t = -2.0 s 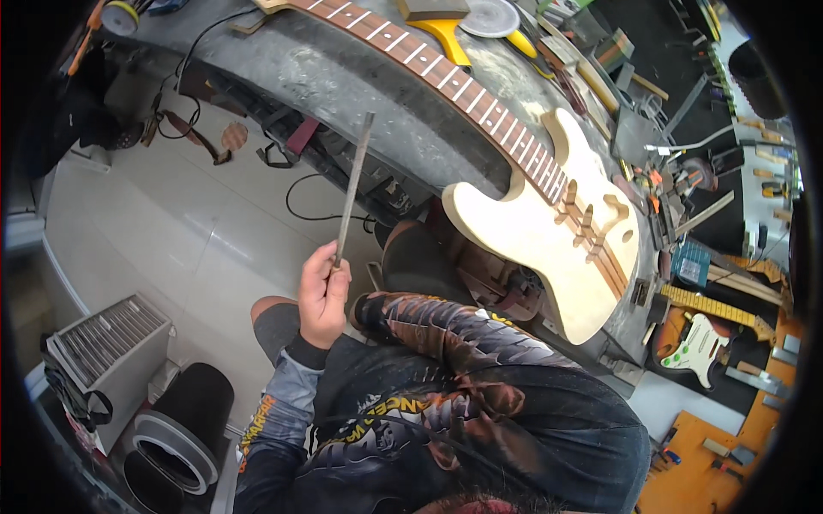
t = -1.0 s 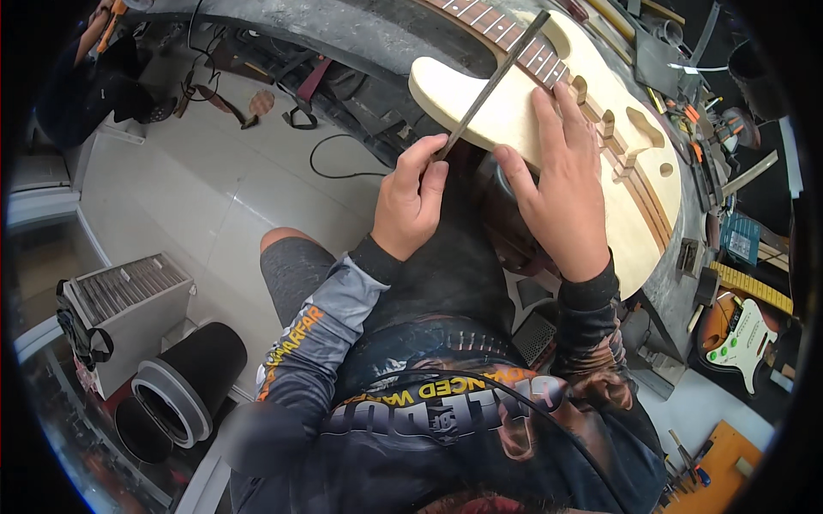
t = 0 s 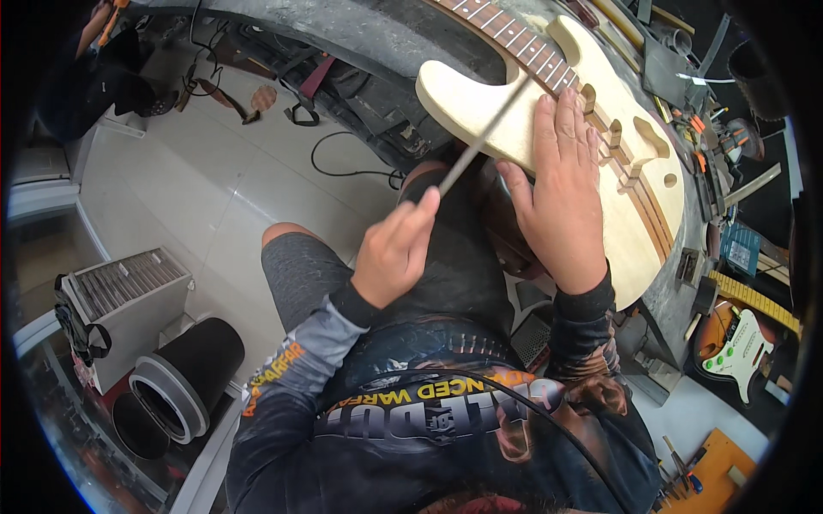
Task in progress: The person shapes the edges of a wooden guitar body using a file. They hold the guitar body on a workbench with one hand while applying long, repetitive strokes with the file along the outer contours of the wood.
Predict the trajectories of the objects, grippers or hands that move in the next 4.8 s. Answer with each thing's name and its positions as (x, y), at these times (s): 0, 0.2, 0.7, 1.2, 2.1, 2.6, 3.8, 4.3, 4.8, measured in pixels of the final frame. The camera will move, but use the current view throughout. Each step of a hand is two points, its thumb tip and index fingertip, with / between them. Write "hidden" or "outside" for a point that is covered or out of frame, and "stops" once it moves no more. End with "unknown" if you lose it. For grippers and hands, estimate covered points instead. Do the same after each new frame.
long metal file: (478, 144) (456, 92) (435, 87) (445, 126) (477, 135) (482, 104) (439, 166) (430, 158) (363, 67)
left hand: (423, 220)/(429, 185) (414, 183)/(419, 138) (395, 190)/(396, 141) (403, 214)/(408, 175) (430, 204)/(432, 176) (426, 179)/(431, 147) (382, 246)/(392, 210) (380, 240)/(387, 199) (350, 141)/(363, 124)
right hand: (506, 159)/(550, 97) (507, 159)/(547, 96) (508, 156)/(546, 93) (512, 160)/(537, 95) (479, 136)/(510, 76) (476, 133)/(501, 82) (495, 154)/(473, 125) (490, 155)/(461, 121) (464, 146)/(424, 106)

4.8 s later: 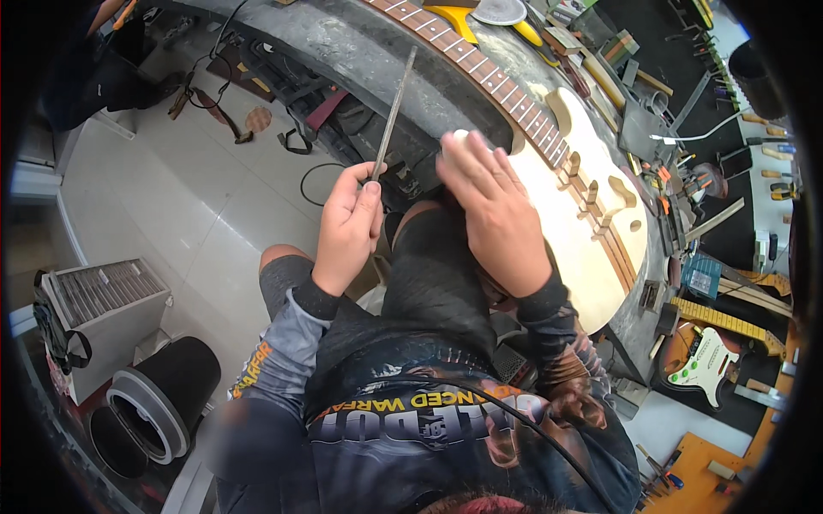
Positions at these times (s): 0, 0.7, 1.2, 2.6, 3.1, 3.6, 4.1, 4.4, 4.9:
long metal file: (392, 118) (465, 139) (470, 127) (434, 184) (415, 180) (415, 179) (434, 169) (457, 176) (469, 145)
left hand: (375, 185)/(385, 170) (427, 187)/(429, 170) (429, 179)/(431, 163) (397, 229)/(397, 211) (393, 228)/(391, 216) (396, 227)/(397, 217) (410, 220)/(409, 197) (424, 224)/(428, 200) (426, 198)/(433, 170)
right hand: (473, 200)/(446, 164) (489, 202)/(467, 162) (486, 203)/(465, 160) (486, 199)/(468, 161) (484, 198)/(468, 159) (488, 201)/(472, 162) (488, 202)/(468, 161) stops

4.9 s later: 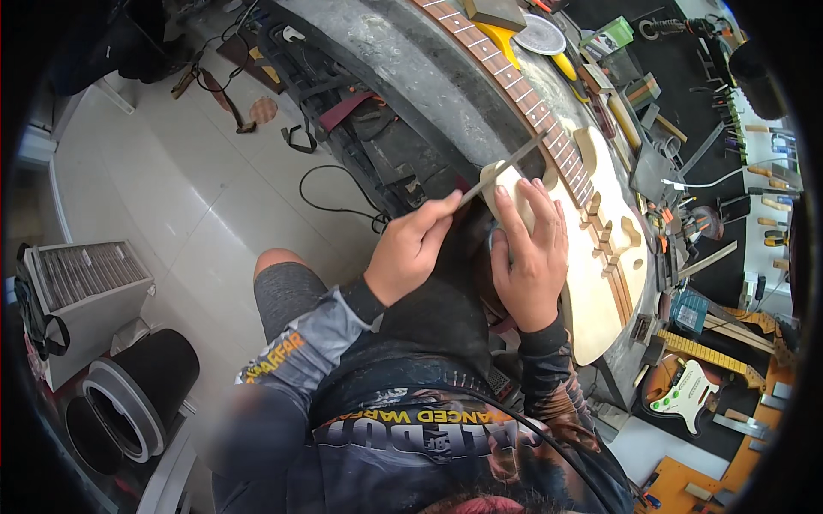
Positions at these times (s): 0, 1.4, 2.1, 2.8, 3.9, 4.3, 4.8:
long metal file: (498, 172) (485, 176) (494, 160) (483, 158) (483, 165) (478, 192) (528, 237)
left hand: (448, 220)/(458, 193) (443, 223)/(451, 200) (456, 213)/(465, 191) (463, 221)/(471, 200) (444, 228)/(452, 205) (436, 244)/(442, 221) (492, 266)/(494, 261)
right hand: (506, 234)/(496, 190) (507, 235)/(498, 190) (513, 234)/(500, 191) (514, 233)/(502, 190) (515, 231)/(509, 203) (541, 256)/(540, 239) (584, 271)/(590, 244)

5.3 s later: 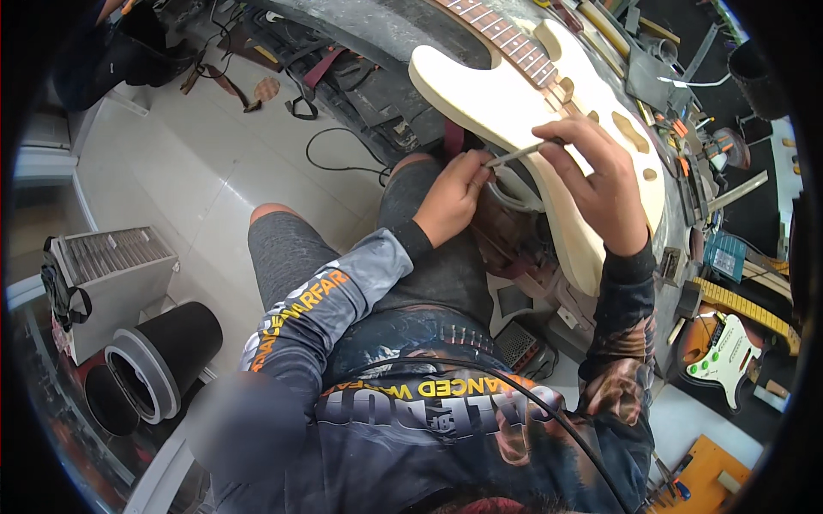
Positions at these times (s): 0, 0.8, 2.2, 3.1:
long metal file: (521, 153) (442, 92) (358, 37) (378, 108)
unfinished pale wooden guitar: (536, 93) (547, 91) (530, 93) (520, 89)
left hand: (485, 168)/(489, 166) (440, 141)/(447, 140) (390, 89)/(398, 91) (410, 151)/(422, 152)
right hand: (544, 150)/(543, 132) (470, 117)/(470, 58) (425, 109)/(435, 51) (600, 260)/(624, 226)

